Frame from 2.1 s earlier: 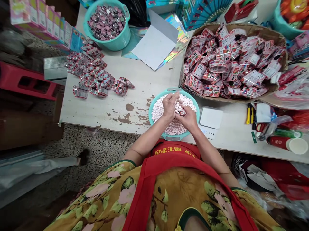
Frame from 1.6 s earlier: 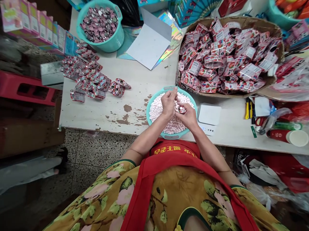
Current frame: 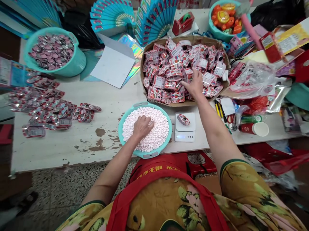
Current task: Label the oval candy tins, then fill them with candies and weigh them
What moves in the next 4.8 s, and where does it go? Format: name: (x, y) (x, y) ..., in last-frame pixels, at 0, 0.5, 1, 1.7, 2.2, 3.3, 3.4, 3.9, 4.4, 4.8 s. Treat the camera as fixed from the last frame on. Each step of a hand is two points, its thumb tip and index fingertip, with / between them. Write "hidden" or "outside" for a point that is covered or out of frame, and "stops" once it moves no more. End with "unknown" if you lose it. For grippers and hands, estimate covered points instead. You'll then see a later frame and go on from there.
oval pink candy tin: hidden (191, 102) (165, 130) (150, 128) (148, 134) (148, 128) (148, 128) (148, 129) (157, 131) (207, 137)
left hand: (152, 121)/(150, 121) (136, 114)/(138, 117) (131, 110)/(136, 118) (140, 118)/(139, 121) (133, 116)/(135, 121) (143, 110)/(141, 117) (142, 109)/(141, 116) (140, 108)/(142, 116) (147, 106)/(148, 115) (180, 122)/(177, 120)
right hand: (186, 76)/(192, 72) (193, 104)/(199, 96) (167, 131)/(169, 122) (149, 133)/(158, 123) (144, 136)/(144, 127) (145, 131)/(145, 123) (143, 131)/(145, 123) (143, 131)/(144, 124) (149, 134)/(150, 126) (202, 136)/(207, 131)

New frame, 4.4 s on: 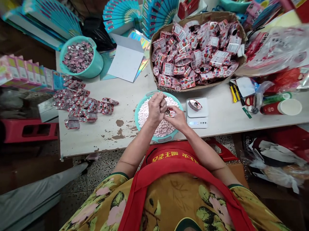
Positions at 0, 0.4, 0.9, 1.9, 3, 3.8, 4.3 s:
oval pink candy tin: (195, 105) (195, 105) (161, 90) (118, 113) stops
oval pink candy tin: (170, 112) (221, 120) (199, 105) stops
oval pink candy tin: hidden hidden hidden (193, 60) (163, 115) (165, 113) (169, 113)
left hand: (160, 87)/(162, 97) (192, 106)/(189, 105) (161, 94)/(160, 94) (161, 109)/(156, 106) (147, 98)/(152, 105) (154, 91)/(155, 102) (158, 89)/(160, 102)
right hand: (163, 117)/(164, 109) (216, 118)/(222, 114) (196, 106)/(200, 102) (189, 67)/(193, 65) (157, 119)/(157, 112) (159, 116)/(159, 110) (161, 117)/(162, 111)

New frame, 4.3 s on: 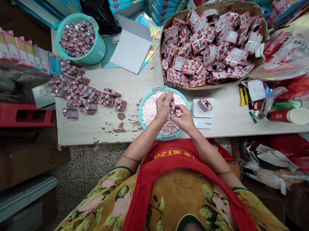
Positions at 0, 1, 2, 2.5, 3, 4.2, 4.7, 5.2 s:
oval pink candy tin: (205, 105) (205, 105) (203, 100) (128, 115) (124, 114) (127, 113) stops
oval pink candy tin: (177, 112) (216, 130) (219, 120) (207, 105) stops
oval pink candy tin: hidden hidden hidden hidden (189, 65) (230, 123) (232, 126) (241, 132)
left hand: (172, 86)/(171, 100) (206, 104)/(207, 106) (201, 101)/(198, 101) (132, 114)/(129, 117) (141, 102)/(141, 103) (164, 107)/(163, 105) (180, 104)/(180, 104) (209, 104)/(211, 105)
right hand: (170, 115)/(171, 108) (218, 130)/(221, 125) (219, 118)/(223, 114) (208, 102)/(217, 95) (187, 70)/(189, 62) (232, 126)/(233, 123) (235, 129)/(236, 126) (243, 136)/(244, 133)

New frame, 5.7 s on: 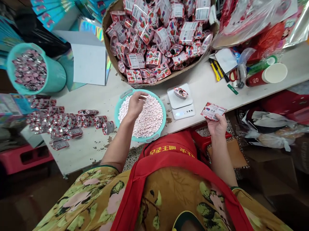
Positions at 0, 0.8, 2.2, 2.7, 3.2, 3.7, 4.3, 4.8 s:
oval pink candy tin: (181, 93) (181, 93) (181, 93) (183, 91) (111, 129) (99, 120) (95, 125) (95, 125)
oval pink candy tin: (213, 112) (215, 118) (209, 114) (208, 111) (181, 111) (167, 117) (153, 117) (163, 107)
left hand: (146, 99)/(148, 96) (179, 93)/(180, 94) (174, 95)/(175, 95) (181, 94)/(182, 90) (110, 131)/(106, 128) (100, 118)/(91, 116) (138, 109)/(135, 108) (126, 106)/(128, 110)
right hand: (216, 114)/(218, 108) (218, 119)/(220, 115) (213, 116)/(215, 112) (210, 112)/(212, 106) (185, 109)/(188, 104) (170, 116)/(174, 107) (153, 119)/(158, 108) (165, 111)/(171, 103)

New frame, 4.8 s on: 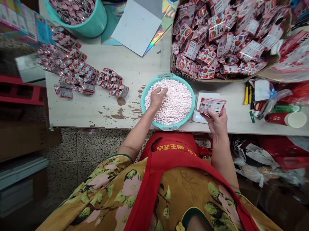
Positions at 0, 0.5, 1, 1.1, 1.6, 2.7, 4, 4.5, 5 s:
oval pink candy tin: (211, 106) (193, 109) (180, 108) (177, 107) (177, 104) (180, 103) (209, 101) stops
oval pink candy tin: hidden hidden hidden hidden hidden hidden (205, 68) (216, 96) (179, 102)
left hand: (167, 88)/(165, 93) (164, 82)/(167, 90) (169, 78)/(171, 88) (173, 80)/(172, 89) (176, 78)/(172, 90) (180, 74)/(180, 87) (169, 89)/(168, 91) (162, 77)/(165, 88) (171, 74)/(172, 87)
right hand: (206, 110)/(212, 106) (195, 108)/(201, 102) (173, 111)/(177, 103) (171, 110)/(173, 102) (171, 106)/(172, 99) (173, 105)/(175, 98) (199, 71)/(204, 63) (217, 98)/(221, 92) (174, 106)/(173, 96)

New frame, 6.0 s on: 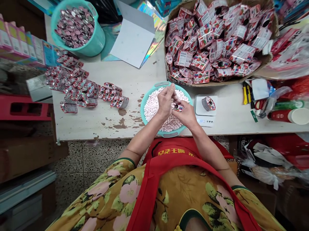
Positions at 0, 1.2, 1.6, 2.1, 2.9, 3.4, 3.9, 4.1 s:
oval pink candy tin: (208, 103) (208, 103) (208, 103) (208, 103) (208, 103) (208, 103) (210, 98) (139, 79)
oval pink candy tin: (178, 107) (225, 123) (232, 124) (236, 129) (233, 129) (236, 134) (224, 120) (214, 108)
left hand: (172, 79)/(175, 93) (164, 93)/(163, 98) (202, 105)/(199, 105) (210, 103)/(213, 104) (207, 102)/(207, 103) (208, 104)/(207, 104) (204, 99)/(206, 99) (145, 86)/(144, 85)
right hand: (171, 110)/(172, 104) (220, 123)/(227, 117) (228, 123)/(234, 119) (233, 127)/(237, 124) (230, 128)/(235, 125) (233, 133)/(238, 130) (220, 119)/(226, 115) (210, 109)/(215, 104)

